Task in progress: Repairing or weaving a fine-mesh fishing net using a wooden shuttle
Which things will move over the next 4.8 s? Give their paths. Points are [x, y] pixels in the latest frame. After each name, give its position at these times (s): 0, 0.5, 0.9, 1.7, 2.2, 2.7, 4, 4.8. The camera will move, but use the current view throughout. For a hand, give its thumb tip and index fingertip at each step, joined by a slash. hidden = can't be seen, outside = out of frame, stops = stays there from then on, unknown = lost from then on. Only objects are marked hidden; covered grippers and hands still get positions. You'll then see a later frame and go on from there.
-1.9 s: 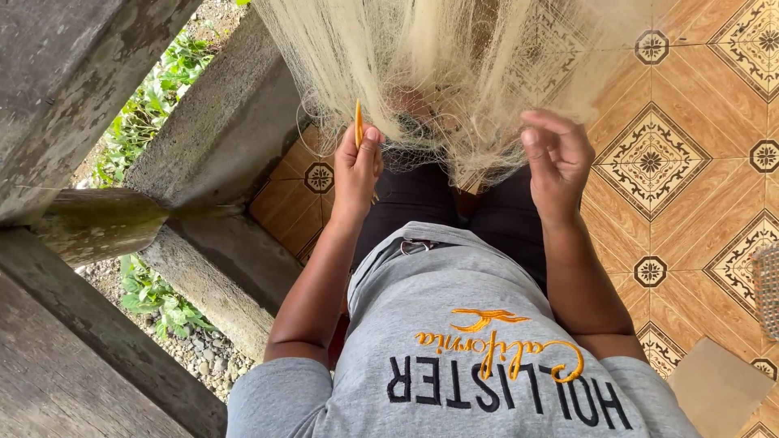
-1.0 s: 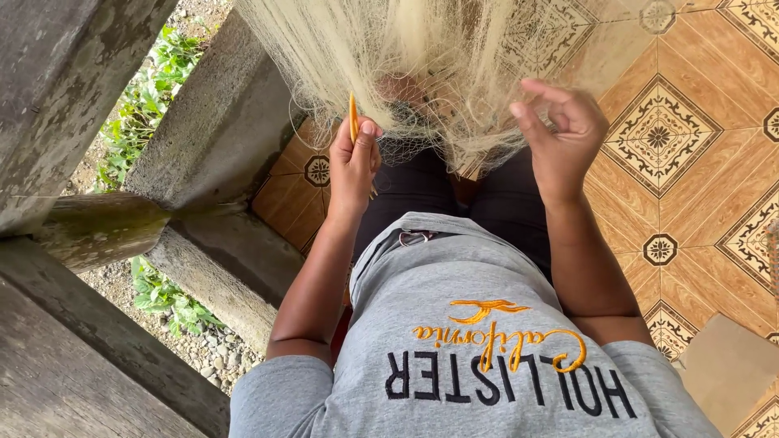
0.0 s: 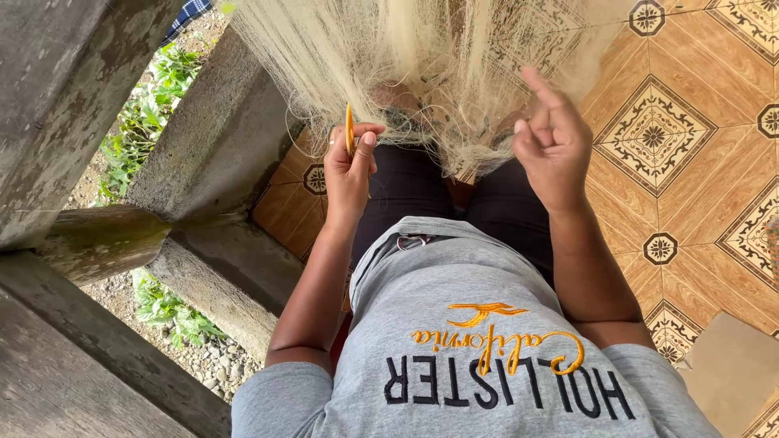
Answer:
yellow wooden netting shuttle: [351, 144] [447, 123] [436, 118] [406, 145] [406, 147] [405, 147] [414, 150] [398, 143]
cream fine-mesh fishing net: [424, 71] [444, 67] [445, 70] [424, 85] [430, 82] stops
left hand: [372, 134]/[383, 131] [476, 118]/[477, 83] [458, 113]/[463, 116] [417, 132]/[422, 147] [432, 149]/[440, 104] [456, 152]/[459, 140] [439, 138]/[445, 153] [418, 122]/[426, 134]
right hand: [513, 118]/[528, 73] [554, 141]/[577, 89] [542, 138]/[575, 83] [528, 142]/[519, 118] [542, 134]/[559, 88] [567, 121]/[553, 114] [514, 107]/[531, 95] [513, 124]/[540, 89]

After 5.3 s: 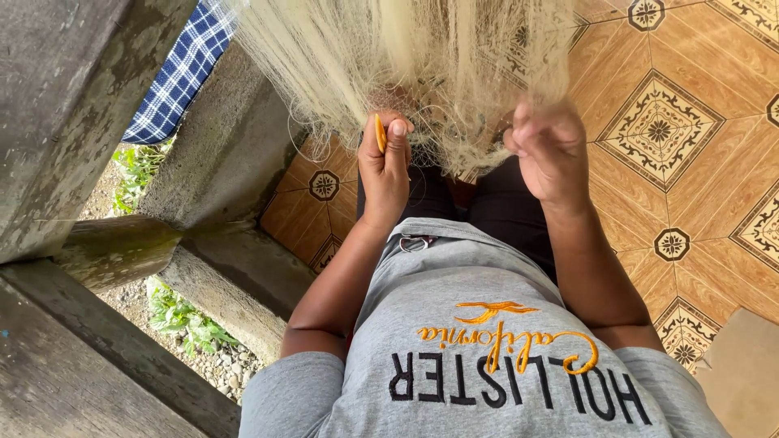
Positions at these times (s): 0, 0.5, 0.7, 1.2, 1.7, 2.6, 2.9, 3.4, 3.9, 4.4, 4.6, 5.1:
yellow wooden netting shuttle: [382, 144] [379, 141] [380, 142] [391, 143] [391, 142] [387, 130] [386, 152] [379, 146] [380, 147] [383, 151] [388, 154] [402, 163]
left hand: [395, 122]/[410, 129] [393, 119]/[408, 128] [395, 119]/[410, 128] [408, 123]/[422, 131] [411, 123]/[423, 133] [413, 129]/[424, 136] [408, 135]/[422, 142] [393, 126]/[407, 133] [394, 129]/[406, 134] [397, 132]/[411, 136] [402, 135]/[416, 141] [419, 145]/[432, 152]
right hand: [515, 129]/[528, 131] [508, 127]/[484, 131] [512, 125]/[485, 119] [481, 124]/[467, 108] [480, 127]/[462, 115] [510, 100]/[496, 76] [498, 102]/[497, 64] [491, 113]/[499, 75] [491, 115]/[491, 82] [493, 109]/[479, 98] [505, 108]/[483, 96] [489, 107]/[496, 109]

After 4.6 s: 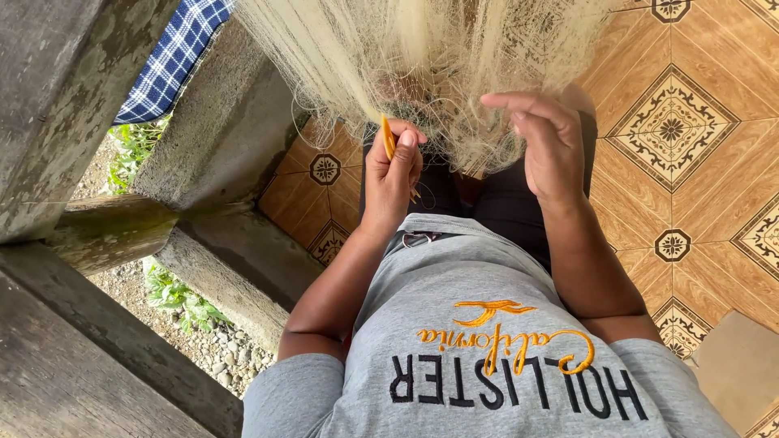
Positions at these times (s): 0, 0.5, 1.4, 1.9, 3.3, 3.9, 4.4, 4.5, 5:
yellow wooden netting shuttle: [392, 153] [406, 163] [417, 165] [418, 166] [455, 165] [444, 152] [453, 156] [461, 150] [492, 162]
cream fine-mesh fishing net: [421, 71] [419, 70] [416, 74] [413, 74] [429, 50] [413, 46] [406, 15] [408, 13] [402, 1]
left hand: [407, 134]/[421, 140] [424, 145]/[437, 152] [438, 150]/[450, 157] [438, 151]/[450, 160] [460, 168]/[468, 158] [456, 140]/[468, 140] [471, 142]/[481, 144] [479, 137]/[486, 140] [516, 158]/[554, 154]
right hand: [515, 111]/[494, 97] [500, 110]/[507, 112] [499, 130]/[469, 118] [471, 153]/[469, 134] [506, 138]/[510, 130] [492, 137]/[495, 129] [472, 154]/[505, 170] [477, 151]/[514, 174] [486, 172]/[504, 170]

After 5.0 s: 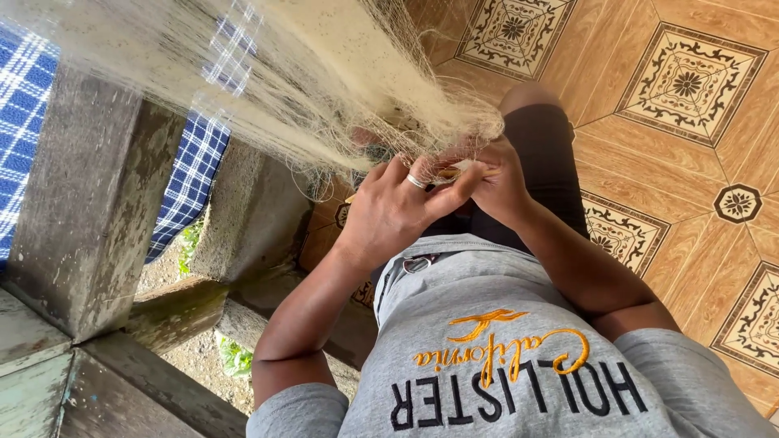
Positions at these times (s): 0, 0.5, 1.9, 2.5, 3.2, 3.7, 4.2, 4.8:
yellow wooden netting shuttle: [424, 184] [466, 204] [422, 291] [396, 217] [393, 168] [390, 176] [393, 176] [395, 172]
cream fine-mesh fishing net: [314, 71] [335, 93] [353, 112] [349, 119] [350, 121] [359, 120] [366, 118] [371, 116]
left hand: [444, 174]/[474, 162] [488, 223]/[490, 238] [423, 306]/[439, 306] [388, 215]/[400, 199] [411, 157]/[416, 151] [400, 165]/[405, 167] [402, 165]/[405, 167] [404, 160]/[407, 164]
right hand: [434, 189]/[452, 182] [445, 157]/[444, 152] [442, 163]/[443, 152] [436, 174]/[430, 153] [442, 171]/[437, 154] [449, 151]/[444, 128] [451, 148]/[447, 133] [459, 146]/[461, 135]

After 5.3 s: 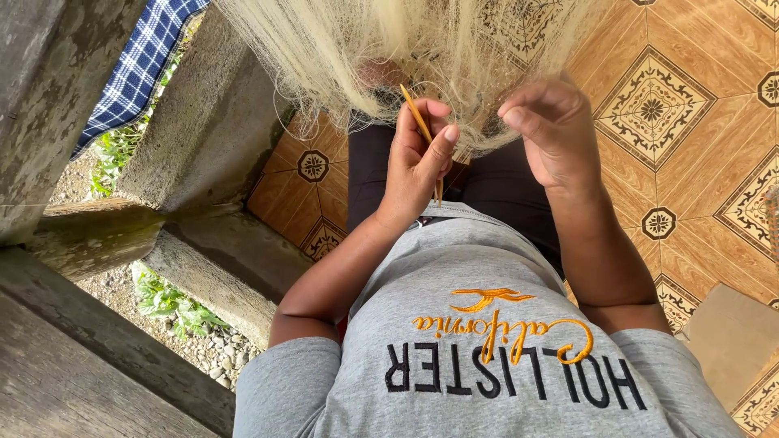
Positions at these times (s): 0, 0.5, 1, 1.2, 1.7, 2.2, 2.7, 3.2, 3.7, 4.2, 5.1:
yellow wooden netting shuttle: [430, 141] [446, 161] [462, 180] [463, 183] [459, 148] [469, 124] [476, 127] [504, 123] [449, 145] [440, 139] [433, 134]
cream fine-mesh fishing net: [411, 61] [413, 60] [417, 62] [418, 63] [420, 61] [420, 49] [405, 37] [400, 31] [413, 42] [415, 54] [414, 51]
left hand: [454, 130]/[445, 111] [474, 164]/[470, 150] [486, 188]/[483, 175] [485, 193]/[483, 181] [459, 150]/[475, 125] [467, 125]/[476, 113] [478, 130]/[477, 121] [520, 127]/[532, 107] [459, 143]/[455, 130] [447, 136]/[455, 119] [467, 124]/[467, 112]
right hand: [509, 120]/[514, 110] [513, 116]/[518, 106] [520, 111]/[527, 101] [523, 109]/[528, 100] [517, 112]/[521, 106] [509, 116]/[512, 111] [504, 126]/[508, 118] [488, 129]/[500, 121] [511, 123]/[513, 112] [534, 107]/[534, 104] [515, 118]/[518, 110]

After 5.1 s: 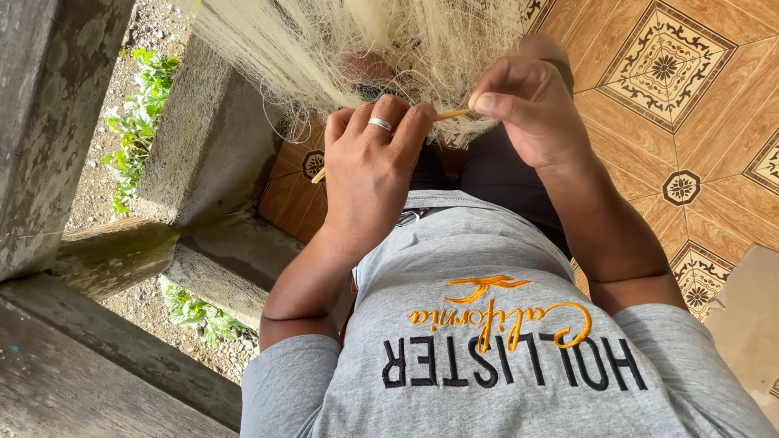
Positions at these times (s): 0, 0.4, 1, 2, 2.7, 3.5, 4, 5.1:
yellow wooden netting shuttle: [396, 134] [406, 142] [441, 184] [362, 163] [392, 173] [499, 262] [418, 182] [408, 189]
cream fine-mesh fishing net: [371, 54] [369, 58] [374, 56] [364, 67] [366, 67] [365, 35] [364, 41] [371, 60]
left hand: [428, 120]/[425, 108] [441, 132]/[438, 122] [482, 181]/[472, 175] [403, 148]/[400, 152] [431, 168]/[431, 167] [513, 325]/[531, 321] [447, 188]/[433, 138] [438, 178]/[445, 172]
right hand: [481, 106]/[482, 98] [477, 111]/[476, 104] [476, 106]/[476, 99] [470, 127]/[472, 119] [465, 118]/[468, 112] [466, 101]/[467, 100] [463, 108]/[467, 103] [460, 138]/[465, 131]

